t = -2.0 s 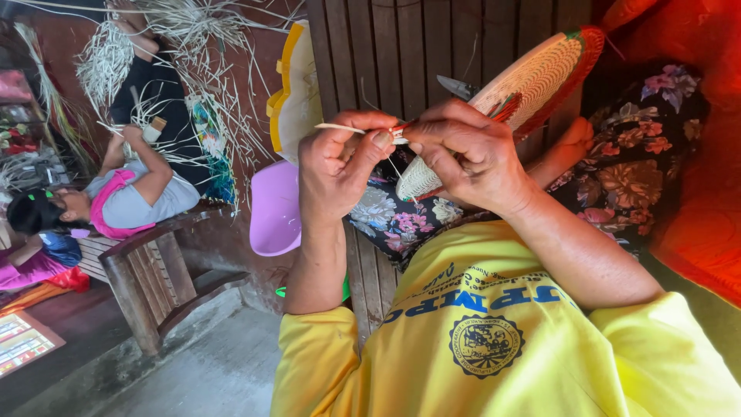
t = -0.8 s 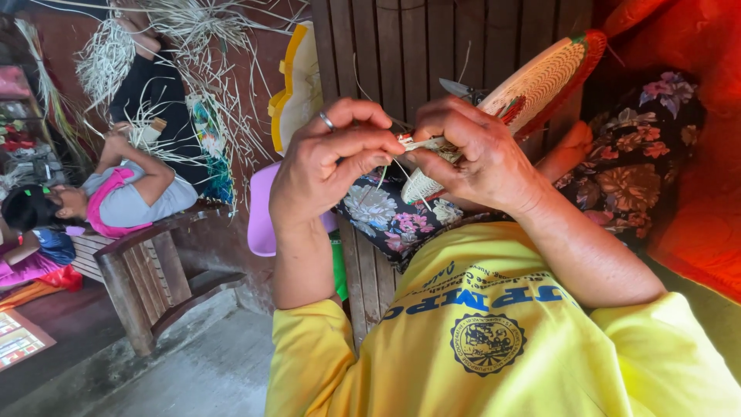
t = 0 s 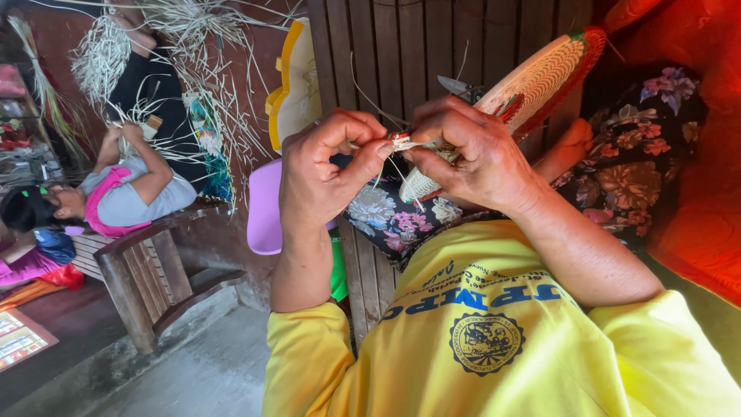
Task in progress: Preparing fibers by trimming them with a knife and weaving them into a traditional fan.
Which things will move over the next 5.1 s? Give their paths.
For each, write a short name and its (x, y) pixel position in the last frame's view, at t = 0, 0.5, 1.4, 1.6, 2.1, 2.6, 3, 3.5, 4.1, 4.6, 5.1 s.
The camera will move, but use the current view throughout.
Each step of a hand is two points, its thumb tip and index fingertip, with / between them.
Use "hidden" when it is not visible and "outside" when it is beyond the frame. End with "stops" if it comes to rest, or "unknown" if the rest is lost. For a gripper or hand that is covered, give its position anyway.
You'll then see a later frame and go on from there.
woven fan with red trim: (509, 104) (508, 105) (507, 108) (509, 106) (513, 106) (509, 106) (505, 108) (503, 105) (472, 124) stops
left hand: (391, 140)/(375, 147) (390, 140)/(377, 150) (395, 146)/(379, 156) (391, 143)/(377, 152) (391, 140)/(380, 147) (395, 145)/(384, 141) (402, 131)/(391, 126) (372, 140)/(411, 115) (405, 148)/(422, 124) (426, 154)/(443, 135) (437, 146)/(454, 130)
right hand: (409, 149)/(414, 141) (407, 148)/(414, 144) (403, 152)/(411, 146) (405, 153)/(412, 147) (403, 149)/(409, 140) (406, 143)/(409, 135) (407, 144)/(410, 141) (438, 122)/(442, 127) (497, 120)/(506, 102) (437, 185)/(442, 182) (448, 181)/(447, 177)

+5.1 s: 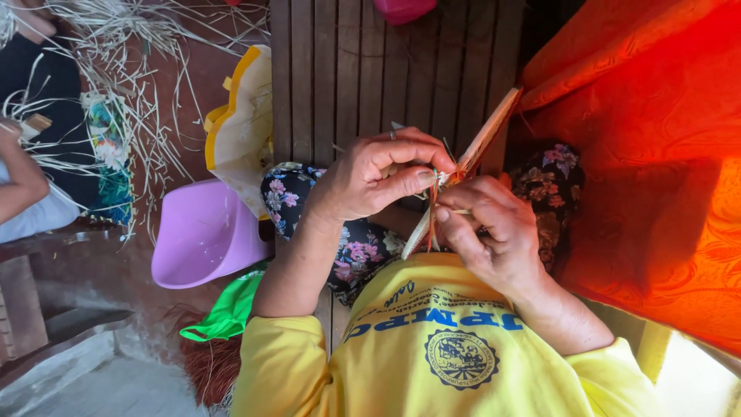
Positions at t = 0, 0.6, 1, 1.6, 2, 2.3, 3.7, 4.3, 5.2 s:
woven fan with red trim: (465, 164) (465, 170) (471, 165) (480, 149) (477, 152) (478, 153) (463, 155) (464, 153) (470, 167)
left hand: (434, 176)/(447, 164) (447, 187)/(456, 174) (429, 183)/(437, 175) (403, 160)/(411, 158) (397, 164)/(407, 165) (402, 170)/(404, 163) (402, 169)/(407, 163) (400, 176)/(414, 163) (411, 225)/(400, 219)
right hand: (439, 208)/(437, 205) (453, 202)/(450, 208) (460, 205)/(447, 183) (423, 174)/(417, 167) (416, 178)/(411, 171) (414, 181)/(409, 174) (423, 183)/(412, 172) (419, 182)/(421, 170) (408, 204)/(415, 198)

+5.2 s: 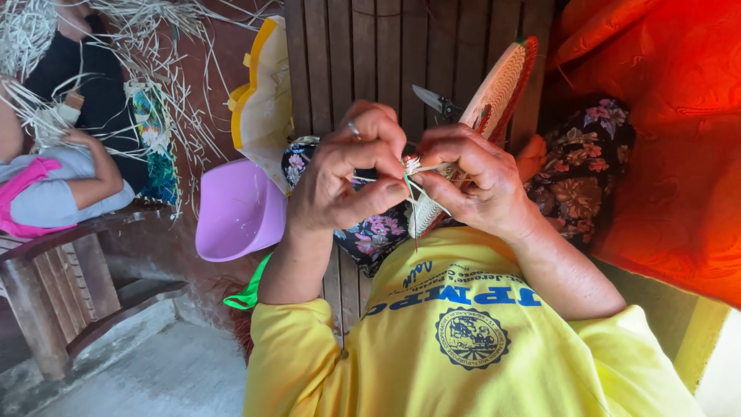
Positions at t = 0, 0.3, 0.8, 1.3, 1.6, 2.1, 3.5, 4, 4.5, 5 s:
woven fan with red trim: (479, 125) (477, 124) (472, 126) (471, 125) (470, 124) (470, 121) (462, 121) stops
left hand: (411, 192)/(402, 187) (395, 167)/(388, 170) (389, 167)/(383, 172) (387, 169)/(383, 174) (387, 169)/(381, 174) (391, 163)/(388, 166) (379, 161)/(378, 164) (365, 162)/(370, 166) (395, 150)/(391, 150) (391, 146)/(390, 146)
right hand: (414, 171)/(420, 164) (410, 168)/(416, 161) (408, 170)/(416, 165) (406, 173)/(417, 166) (406, 170)/(415, 165) (404, 167)/(412, 158) (393, 165)/(401, 158) (394, 165)/(400, 159) (405, 163)/(405, 156) (403, 163)/(403, 157)

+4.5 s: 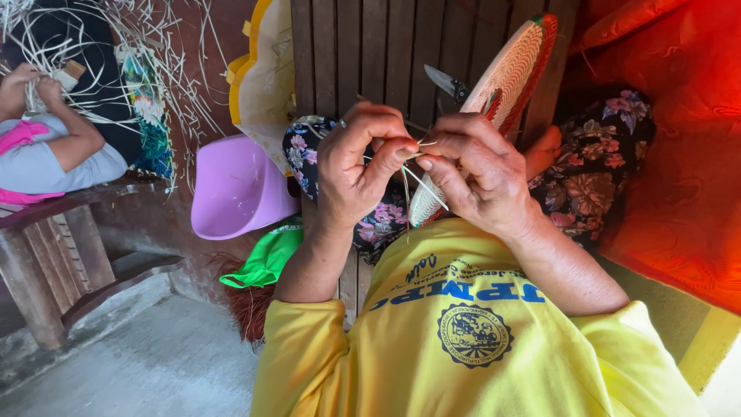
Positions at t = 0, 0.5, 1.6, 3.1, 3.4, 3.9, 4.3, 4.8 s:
left hand: (414, 142)/(408, 141) (409, 137)/(406, 136) (396, 161)/(390, 161) (400, 160)/(393, 165) (397, 162)/(393, 165) (396, 154)/(391, 159) stops
right hand: (423, 155)/(422, 148) (420, 155)/(421, 149) (420, 164)/(428, 159) (417, 162)/(429, 160) (417, 163)/(429, 161) (415, 161)/(431, 162) (410, 163)/(429, 164) (410, 164)/(428, 164)

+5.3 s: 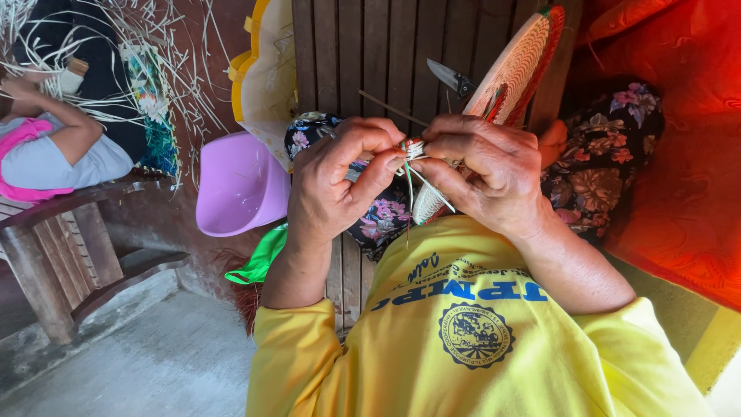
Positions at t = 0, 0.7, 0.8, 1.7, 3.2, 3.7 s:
left hand: (399, 150)/(394, 156) (394, 144)/(389, 148) (400, 147)/(392, 151) (409, 162)/(391, 126) (387, 157)/(393, 148) (398, 165)/(392, 165)

